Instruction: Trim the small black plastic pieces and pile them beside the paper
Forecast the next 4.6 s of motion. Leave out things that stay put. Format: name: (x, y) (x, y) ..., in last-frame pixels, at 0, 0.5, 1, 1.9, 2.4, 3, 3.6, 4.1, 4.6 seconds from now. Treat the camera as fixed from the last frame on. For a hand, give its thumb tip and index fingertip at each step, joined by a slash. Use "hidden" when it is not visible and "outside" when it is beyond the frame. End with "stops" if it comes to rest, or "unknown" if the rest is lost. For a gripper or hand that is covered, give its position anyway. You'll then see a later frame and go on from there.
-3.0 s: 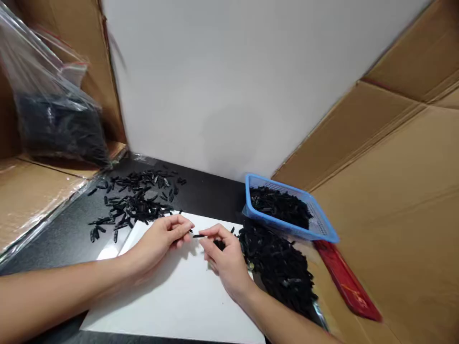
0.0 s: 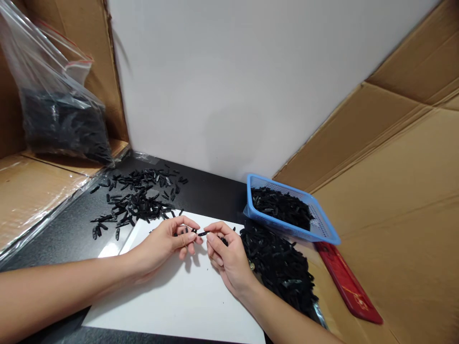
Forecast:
bunch of small black plastic pieces: (223, 241) (225, 246) (221, 240) (222, 241) (221, 242) (223, 243) (217, 252) (212, 254) (226, 240)
small bunch of black plastic pieces: (183, 230) (185, 232) (185, 231) (183, 231) (182, 231) (184, 233) (182, 237) (184, 242) (184, 234)
left hand: (203, 232)/(200, 230) (204, 237)/(201, 229) (203, 235)/(203, 229) (200, 231)/(203, 228) (200, 232)/(204, 229) (205, 238)/(199, 236) (200, 241)/(198, 241) (197, 246)/(197, 247) (205, 240)/(198, 237)
right hand: (207, 233)/(207, 231) (220, 223)/(220, 239) (205, 232)/(206, 238) (206, 237)/(209, 240) (204, 240)/(205, 242) (204, 237)/(205, 234) (205, 243)/(197, 245) (205, 245)/(196, 252) (210, 227)/(208, 237)

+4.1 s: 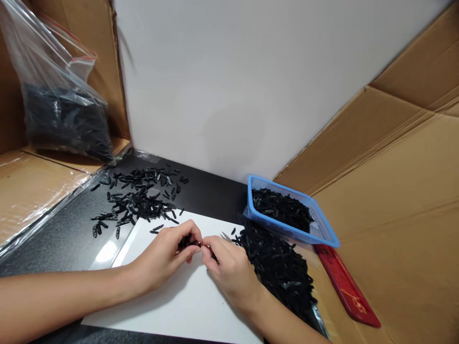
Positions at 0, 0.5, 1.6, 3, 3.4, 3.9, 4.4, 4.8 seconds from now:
bunch of small black plastic pieces: (213, 255) (228, 242) (224, 248) (226, 255) (227, 250) (221, 243) (223, 251) (223, 252)
small bunch of black plastic pieces: (186, 243) (186, 235) (184, 232) (191, 234) hidden hidden hidden hidden
left hand: (198, 247)/(199, 248) (207, 241)/(200, 238) (204, 234)/(204, 226) (203, 234)/(205, 225) (204, 235)/(203, 229) (209, 245)/(201, 234) (200, 232)/(203, 231) (204, 240)/(206, 232)
right hand: (207, 246)/(198, 253) (212, 228)/(209, 238) (215, 226)/(213, 235) (212, 229)/(207, 232) (219, 225)/(223, 243) (204, 234)/(207, 241) (210, 231)/(207, 231) (209, 232)/(207, 231)

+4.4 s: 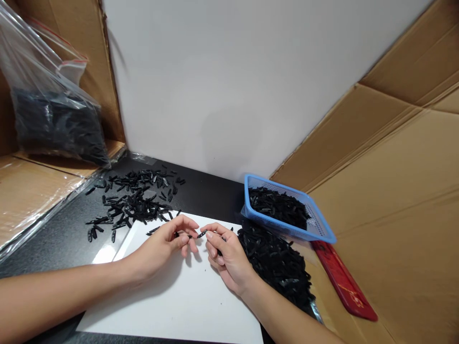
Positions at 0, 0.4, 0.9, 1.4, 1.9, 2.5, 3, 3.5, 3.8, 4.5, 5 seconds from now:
bunch of small black plastic pieces: (219, 251) (219, 252) (218, 253) (222, 245) (224, 246) (224, 245) (223, 244) (227, 245) (218, 244) (221, 246) (221, 248)
left hand: (195, 233)/(198, 232) (199, 241)/(202, 232) (202, 239)/(198, 252) (206, 247)/(195, 256) (208, 244)/(199, 256) (208, 240)/(197, 254) (207, 242)/(196, 255) (204, 233)/(206, 230) (201, 230)/(198, 229) (196, 235)/(197, 220) (196, 226)/(200, 222)
right hand: (205, 232)/(203, 232) (204, 232)/(203, 232) (204, 234)/(201, 234) (204, 240)/(201, 242) (207, 243)/(203, 242) (206, 240)/(202, 244) (205, 239)/(202, 243) (221, 222)/(222, 240) (198, 241)/(202, 239) (207, 232)/(207, 233) (212, 229)/(211, 231)

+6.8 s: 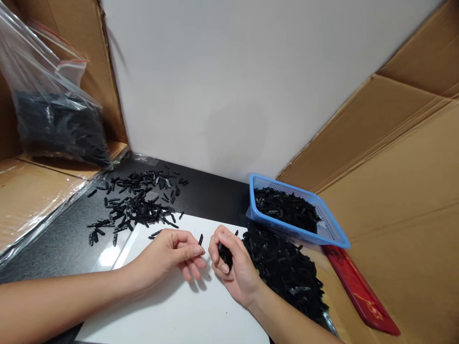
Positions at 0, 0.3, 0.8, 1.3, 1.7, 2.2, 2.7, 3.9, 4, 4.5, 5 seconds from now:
left hand: (209, 245)/(201, 259) (211, 252)/(200, 264) (192, 225)/(194, 227) (184, 222)/(191, 227) (204, 246)/(202, 231) (205, 250)/(203, 233) (159, 236)/(174, 228) (208, 255)/(202, 246) (208, 253)/(201, 246) (204, 243)/(201, 245) (202, 231)/(197, 237)
right hand: (218, 232)/(219, 247) (210, 238)/(210, 247) (206, 240)/(206, 245) (212, 233)/(209, 242) (217, 229)/(216, 245) (207, 237)/(208, 240) (207, 241)/(208, 241) (211, 236)/(211, 244) (209, 241)/(208, 243) (208, 241)/(208, 241) (214, 235)/(214, 245)

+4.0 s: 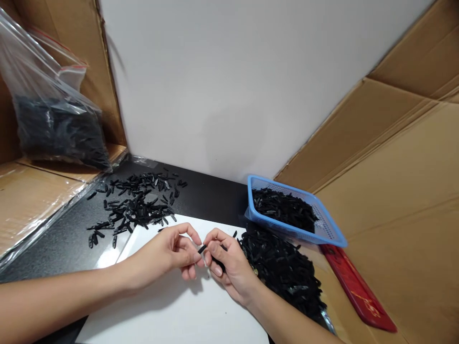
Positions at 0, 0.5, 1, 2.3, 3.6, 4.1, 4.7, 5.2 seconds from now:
bunch of small black plastic pieces: (219, 262) (223, 260) (221, 256) (221, 248) (220, 249) (229, 242) hidden hidden
left hand: (207, 253)/(200, 247) (204, 243)/(201, 245) (201, 232)/(197, 237) (154, 228)/(164, 231) (209, 258)/(198, 263) (199, 254)/(205, 247) (200, 253)/(204, 244) (196, 259)/(198, 227)
right hand: (208, 241)/(207, 244) (207, 241)/(207, 242) (213, 235)/(214, 246) (204, 246)/(206, 244) (203, 249)/(206, 248) (211, 241)/(213, 241) (288, 188)/(288, 199) (216, 231)/(215, 229)

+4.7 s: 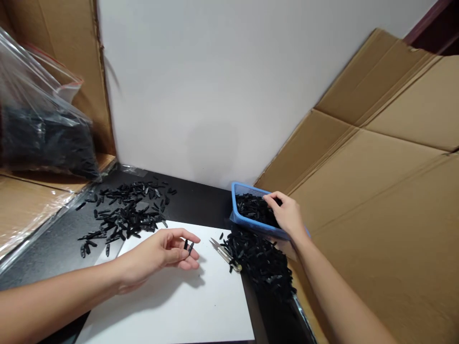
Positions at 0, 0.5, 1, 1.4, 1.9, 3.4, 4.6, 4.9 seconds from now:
handful of black plastic pieces: hidden hidden (154, 216) (160, 218) (168, 223) (175, 255) (175, 244) (175, 255)
small black plastic piece: (191, 247) (189, 251) (172, 259) (172, 259) (184, 250) (198, 245) hidden hidden
left hand: (196, 250)/(198, 243) (192, 256)/(191, 231) (162, 232)/(160, 212) (169, 218)/(165, 218) (181, 221)/(170, 231) (193, 233)/(193, 246) (192, 245)/(190, 251) (195, 235)/(191, 250)
right hand: (264, 194)/(265, 203) (208, 232)/(206, 231) (187, 248)/(189, 248) (184, 254)/(174, 254) (189, 250)/(185, 253) (198, 240)/(196, 242) (200, 239)/(199, 241) (199, 241)/(198, 248)

